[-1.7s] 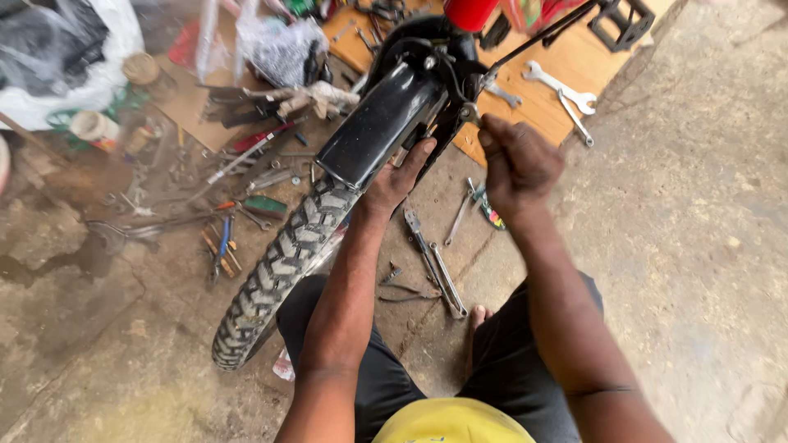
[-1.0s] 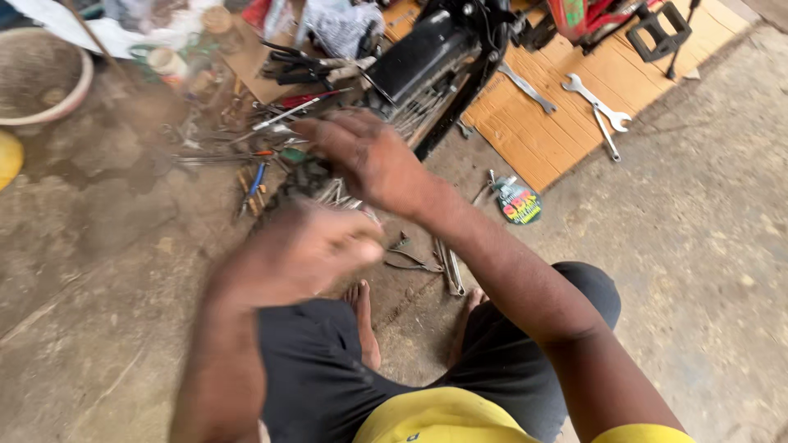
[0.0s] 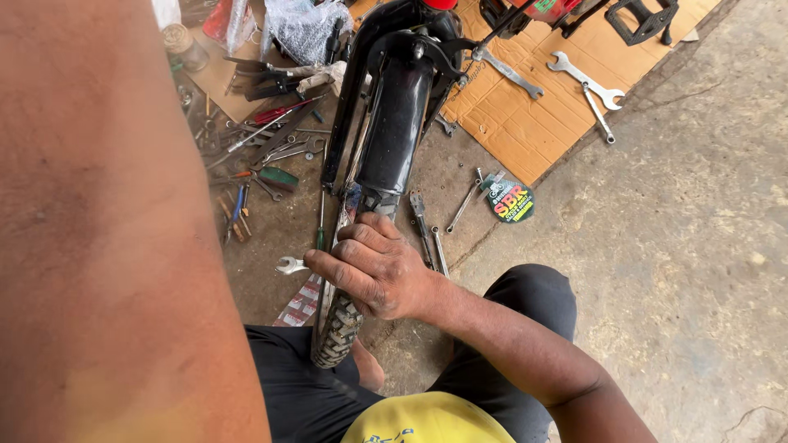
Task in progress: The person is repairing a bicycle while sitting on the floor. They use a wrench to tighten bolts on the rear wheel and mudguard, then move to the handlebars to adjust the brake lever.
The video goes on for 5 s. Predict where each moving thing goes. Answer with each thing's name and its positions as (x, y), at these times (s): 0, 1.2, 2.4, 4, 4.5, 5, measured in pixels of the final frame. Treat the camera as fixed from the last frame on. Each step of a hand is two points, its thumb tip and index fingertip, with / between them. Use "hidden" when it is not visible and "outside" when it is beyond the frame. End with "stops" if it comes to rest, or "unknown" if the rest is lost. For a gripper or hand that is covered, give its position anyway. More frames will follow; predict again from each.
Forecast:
red and black bicycle: (394, 123) (376, 113) (357, 85) (318, 120) hidden hidden
small open-end wrench: (293, 265) (500, 61) hidden hidden hidden hidden
left hand: (388, 97)/(364, 32) (354, 253)/(317, 188) (376, 113)/(371, 98) (285, 56)/(306, 82) unknown
right hand: (333, 277)/(310, 253) (505, 93)/(500, 70) (473, 25)/(460, 18) (501, 189)/(501, 182) (530, 246)/(527, 243) (494, 244)/(495, 234)

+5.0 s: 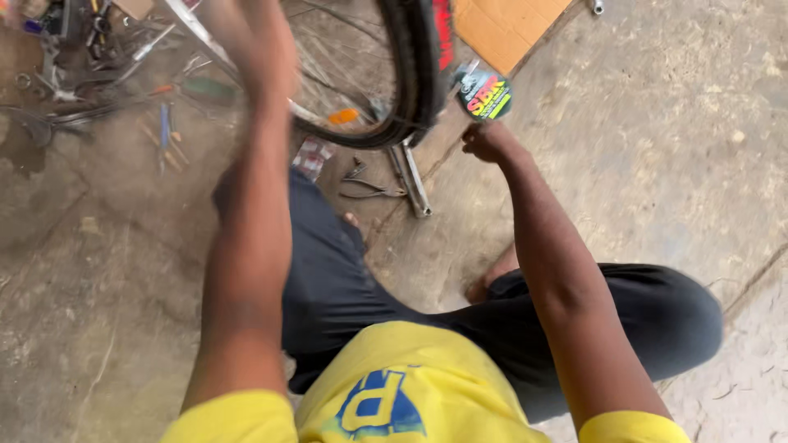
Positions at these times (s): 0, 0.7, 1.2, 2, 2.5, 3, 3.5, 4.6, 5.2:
green SBR mud flap: (484, 94) (475, 88) (480, 118) (490, 138) (499, 136) (462, 146) (471, 157) (422, 127) (422, 126)
small round blue stool: hidden (402, 340) (444, 325) (470, 304) stops
right hand: (469, 146)/(470, 135) (478, 105)/(474, 87) (459, 87)/(449, 77) (499, 118)/(496, 90) (492, 116)/(495, 119) (483, 104)/(479, 99) (488, 121)/(486, 116) (438, 85)/(432, 82) (436, 85)/(436, 80)

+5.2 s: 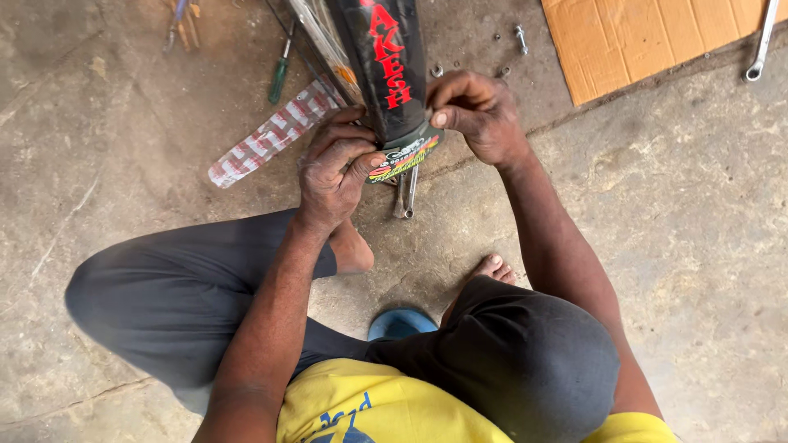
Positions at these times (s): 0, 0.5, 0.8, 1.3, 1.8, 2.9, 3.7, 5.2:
red and black bicycle: (369, 55) (347, 46) (346, 43) (364, 49) (364, 49) (364, 49) (364, 49) hidden
green SBR mud flap: (403, 155) (412, 144) (416, 146) (406, 157) (410, 157) (400, 167) (400, 185) (453, 35)
metal pliers: (363, 181) (363, 181) (363, 181) (363, 181) (363, 181) (363, 181) (363, 181) (378, 169)
left hand: (388, 157)/(375, 150) (387, 152)/(373, 139) (388, 148)/(370, 134) (389, 143)/(377, 129) (393, 143)/(375, 127) (394, 147)/(377, 127) (405, 153)/(406, 138) unknown
right hand: (433, 119)/(438, 112) (430, 111)/(428, 95) (430, 111)/(430, 91) (419, 139)/(413, 98) (419, 134)/(413, 95) (413, 154)/(396, 111) (416, 156)/(402, 122) (391, 185)/(393, 175)

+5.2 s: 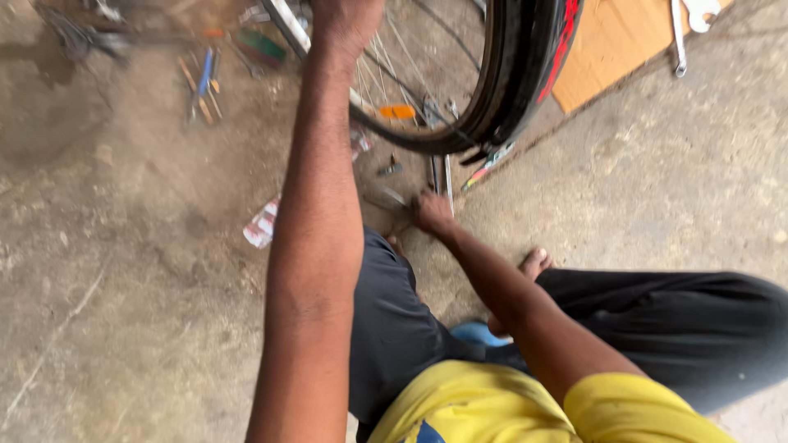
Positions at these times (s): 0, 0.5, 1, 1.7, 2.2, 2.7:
red and black bicycle: hidden hidden (357, 28) (302, 39) (296, 36) (301, 30)
metal pliers: (396, 202) (423, 230) (466, 155) (516, 42) (513, 37) (522, 32)
right hand: (418, 212)/(417, 202) (428, 234)/(431, 231) (445, 177)/(444, 144) (484, 54)/(488, 19) (486, 48)/(489, 12) (499, 34)/(500, 3)

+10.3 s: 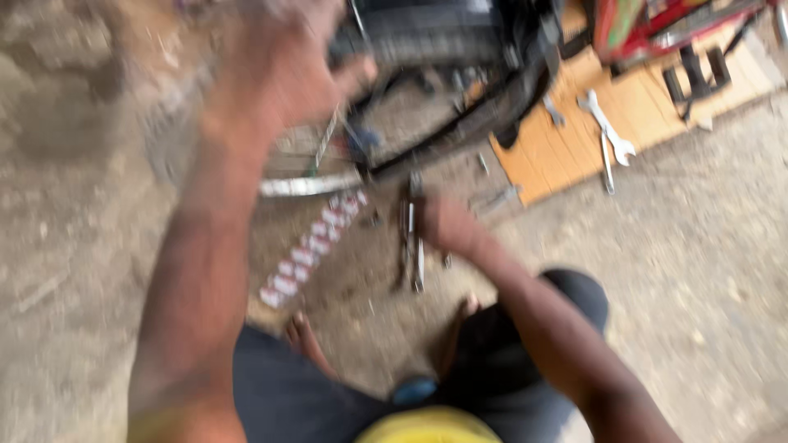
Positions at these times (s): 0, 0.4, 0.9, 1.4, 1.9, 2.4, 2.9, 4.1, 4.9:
red and black bicycle: (419, 74) (435, 15) (483, 3) hidden hidden hidden hidden hidden hidden
left hand: (377, 72)/(343, 7) (374, 98)/(346, 17) (358, 69)/(330, 10) (571, 22)/(532, 111) unknown
right hand: (403, 223)/(397, 214) (392, 276)/(386, 262) (376, 381)/(379, 348) unknown

